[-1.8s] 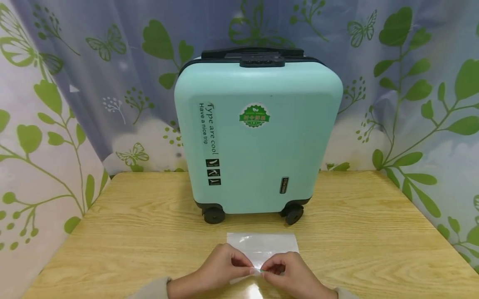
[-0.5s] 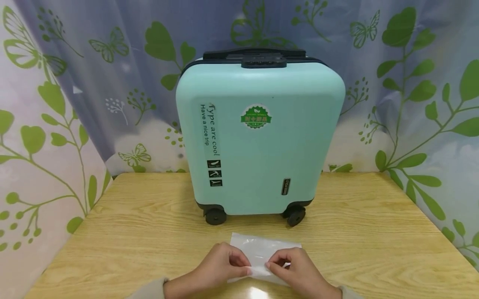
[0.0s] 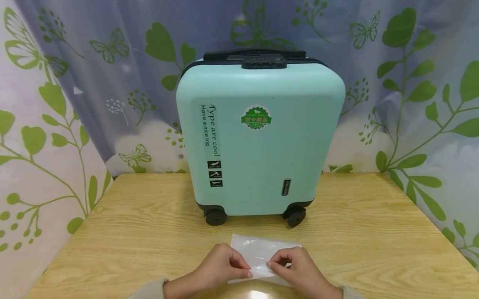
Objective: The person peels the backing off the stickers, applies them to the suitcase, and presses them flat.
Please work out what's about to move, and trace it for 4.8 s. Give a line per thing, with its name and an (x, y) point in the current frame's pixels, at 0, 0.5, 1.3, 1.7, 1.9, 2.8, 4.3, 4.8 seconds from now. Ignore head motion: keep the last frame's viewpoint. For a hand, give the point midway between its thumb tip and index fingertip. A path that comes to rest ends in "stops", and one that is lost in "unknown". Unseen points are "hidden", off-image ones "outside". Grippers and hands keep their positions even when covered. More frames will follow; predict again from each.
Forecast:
round green sticker with white back: (261, 270) (264, 266) (269, 263) (270, 257) (271, 255) (278, 225) (271, 214) (267, 217)
round green sticker with white back: hidden hidden (291, 296) (289, 283) stops
left hand: (251, 268) (251, 271) (249, 273) (246, 271) (246, 274) (254, 255) (262, 212) (259, 207)
right hand: (266, 260) (268, 255) (271, 248) (272, 243) (272, 240) (281, 213) (277, 205) (271, 213)

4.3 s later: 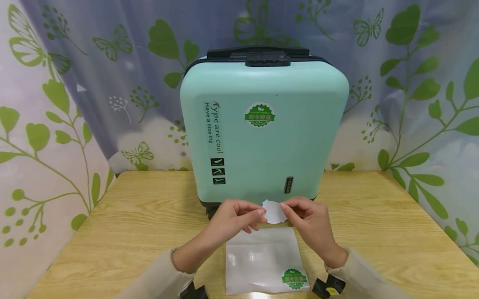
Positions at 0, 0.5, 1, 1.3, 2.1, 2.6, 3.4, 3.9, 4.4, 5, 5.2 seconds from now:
round green sticker with white back: (274, 212) (269, 215) (268, 217) (267, 215) (265, 207) (266, 205) (266, 197) (262, 183) (260, 173) (257, 161) (257, 156)
left hand: (265, 209) (261, 205) (261, 207) (261, 208) (256, 207) (255, 207) (254, 200) (250, 183) (251, 175) (247, 162) (247, 157)
right hand: (279, 203) (273, 210) (271, 213) (272, 214) (277, 205) (277, 197) (277, 198) (273, 187) (271, 177) (267, 164) (267, 160)

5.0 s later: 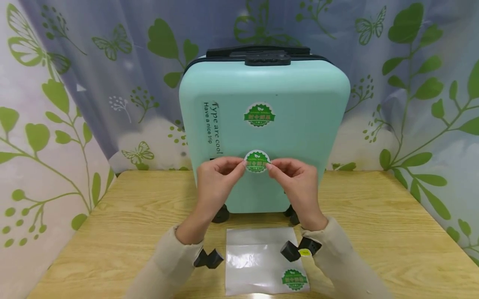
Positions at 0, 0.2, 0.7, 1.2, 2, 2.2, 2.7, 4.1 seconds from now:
round green sticker with white back: (257, 161) (257, 157) (257, 147) (258, 143) stops
left hand: (247, 162) (247, 157) (248, 148) (248, 144) stops
right hand: (267, 164) (267, 160) (268, 150) (268, 145) stops

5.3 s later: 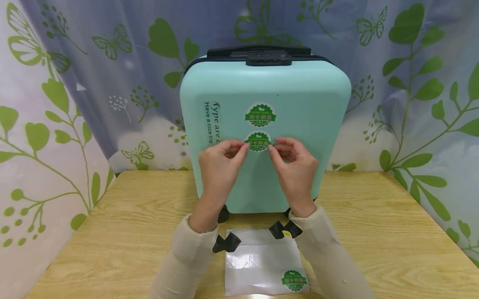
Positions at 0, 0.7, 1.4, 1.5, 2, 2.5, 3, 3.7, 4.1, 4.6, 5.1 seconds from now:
left hand: (248, 145) (256, 136) (269, 140) (270, 141) (271, 146) (269, 159) (267, 182) (271, 225) (272, 245) (277, 260) (278, 271)
right hand: (269, 144) (268, 148) (271, 155) (272, 159) (274, 188) (278, 214) (286, 230) (287, 251) (285, 258) (287, 266) (287, 270)

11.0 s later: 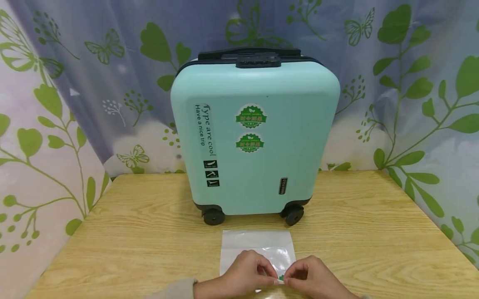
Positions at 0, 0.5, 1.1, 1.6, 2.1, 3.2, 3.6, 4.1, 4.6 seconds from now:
round green sticker with white back: (282, 277) (282, 278) (282, 279) (282, 279) (283, 279) (287, 270) (288, 260) (283, 248) (282, 242)
left hand: (276, 275) (276, 276) (276, 278) (276, 279) (275, 279) (273, 277) (273, 275) (272, 272) (270, 259)
right hand: (282, 274) (282, 275) (284, 278) (284, 278) (284, 278) (287, 258) (288, 248) (288, 234) (285, 227)

